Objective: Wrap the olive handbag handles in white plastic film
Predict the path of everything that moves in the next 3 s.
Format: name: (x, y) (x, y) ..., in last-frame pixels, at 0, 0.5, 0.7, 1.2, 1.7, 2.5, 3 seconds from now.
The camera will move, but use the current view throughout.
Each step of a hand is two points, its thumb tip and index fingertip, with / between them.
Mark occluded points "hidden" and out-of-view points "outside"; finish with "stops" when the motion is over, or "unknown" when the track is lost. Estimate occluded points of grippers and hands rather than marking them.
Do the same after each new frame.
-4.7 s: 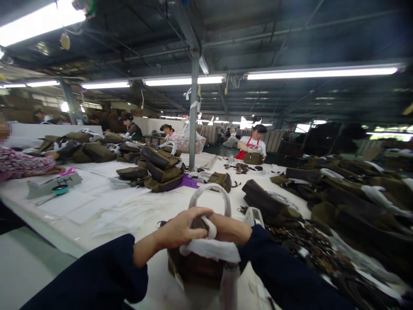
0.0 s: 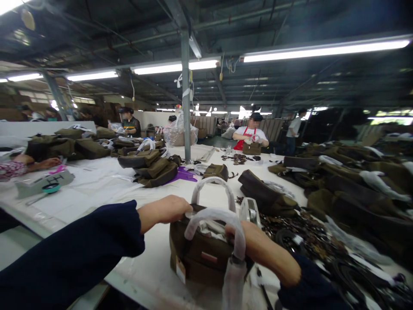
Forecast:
olive handbag with film-wrapped handles: (205, 251) (206, 253) (206, 254) (207, 257) (213, 251) (213, 257) (202, 254)
left hand: (182, 215)/(186, 218) (198, 238)/(196, 241) unknown

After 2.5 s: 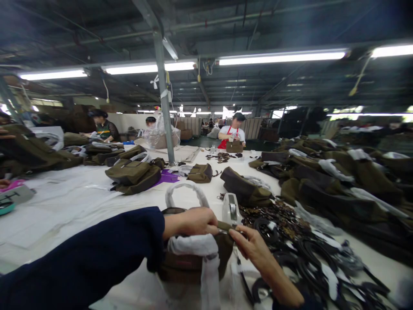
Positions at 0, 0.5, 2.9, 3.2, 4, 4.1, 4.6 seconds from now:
olive handbag with film-wrapped handles: (191, 254) (180, 253) (174, 251) (175, 251) (148, 259) (147, 257) (148, 253)
left hand: (215, 232)/(210, 237) (173, 229)/(169, 234) (153, 247)/(155, 234) (149, 252)/(153, 241) (117, 266)/(126, 254) (118, 267)/(126, 255) (96, 273)/(96, 264)

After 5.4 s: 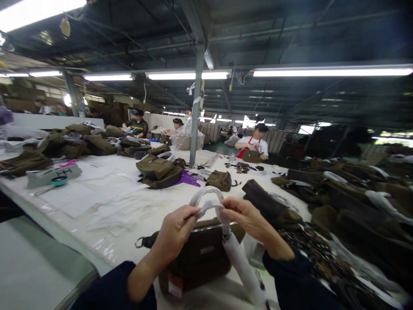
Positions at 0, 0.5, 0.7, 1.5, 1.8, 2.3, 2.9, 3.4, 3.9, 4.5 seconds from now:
olive handbag with film-wrapped handles: (197, 254) (198, 251) (198, 250) (198, 254) (198, 254) (199, 255) (189, 241) (155, 233) (170, 226) (177, 229)
left hand: (198, 216)/(203, 214) (195, 215)/(201, 224) (193, 208)/(194, 215) (196, 200)/(194, 203) (197, 201)/(202, 195) (204, 219)/(202, 214) (197, 184)/(193, 193) (165, 182)/(162, 192) (179, 180)/(174, 190) (189, 187)/(180, 195)
right hand: (222, 210)/(218, 212) (229, 208)/(240, 224) (230, 206)/(230, 208) (226, 199)/(230, 203) (226, 198)/(225, 193) (222, 202)/(224, 204) (228, 198)/(226, 194) (215, 241)/(214, 233) (210, 248)/(206, 246) outside/(219, 299)

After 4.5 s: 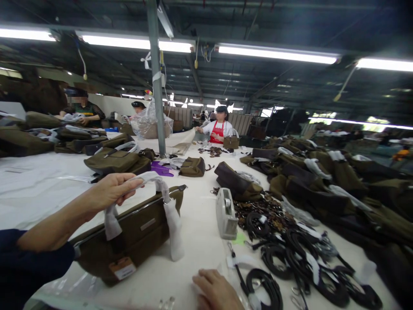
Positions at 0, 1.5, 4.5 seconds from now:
olive handbag with film-wrapped handles: (132, 234) (147, 241) (191, 219)
olive bag with dark brown base: (237, 182) (237, 182) (231, 175)
left hand: (146, 181)/(134, 192) (160, 185)/(151, 196) (134, 197)/(134, 193)
right hand: (205, 296)/(195, 282) (263, 306)/(256, 302) (225, 180)/(222, 180)

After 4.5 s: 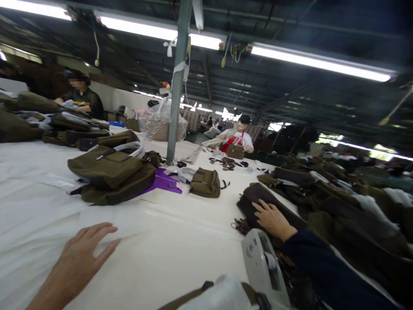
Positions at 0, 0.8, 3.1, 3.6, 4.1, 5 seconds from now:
left hand: (123, 242)/(125, 231) (157, 254)/(161, 240) (157, 254)/(160, 241) (157, 255)/(160, 241) (157, 251)/(160, 241) (154, 249)/(159, 239)
right hand: (260, 219)/(254, 217) (246, 236)/(241, 221) unknown

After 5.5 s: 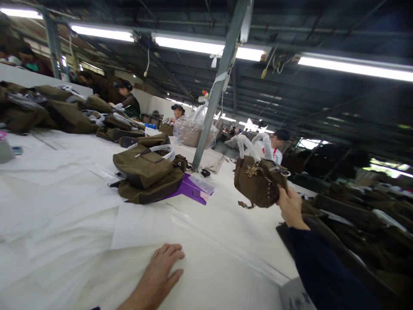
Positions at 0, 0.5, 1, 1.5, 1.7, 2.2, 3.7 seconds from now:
small olive handbag with white-wrapped handles: (259, 181) (197, 137) (168, 149) stops
white plastic film sheet: hidden hidden (227, 232) (190, 178) (144, 206) (137, 223) (137, 223)
right hand: (278, 184)/(274, 185) (217, 152)/(219, 142) (235, 226)/(238, 225) (191, 197)/(189, 197) (147, 241)/(141, 236) (149, 257)/(144, 245) unknown

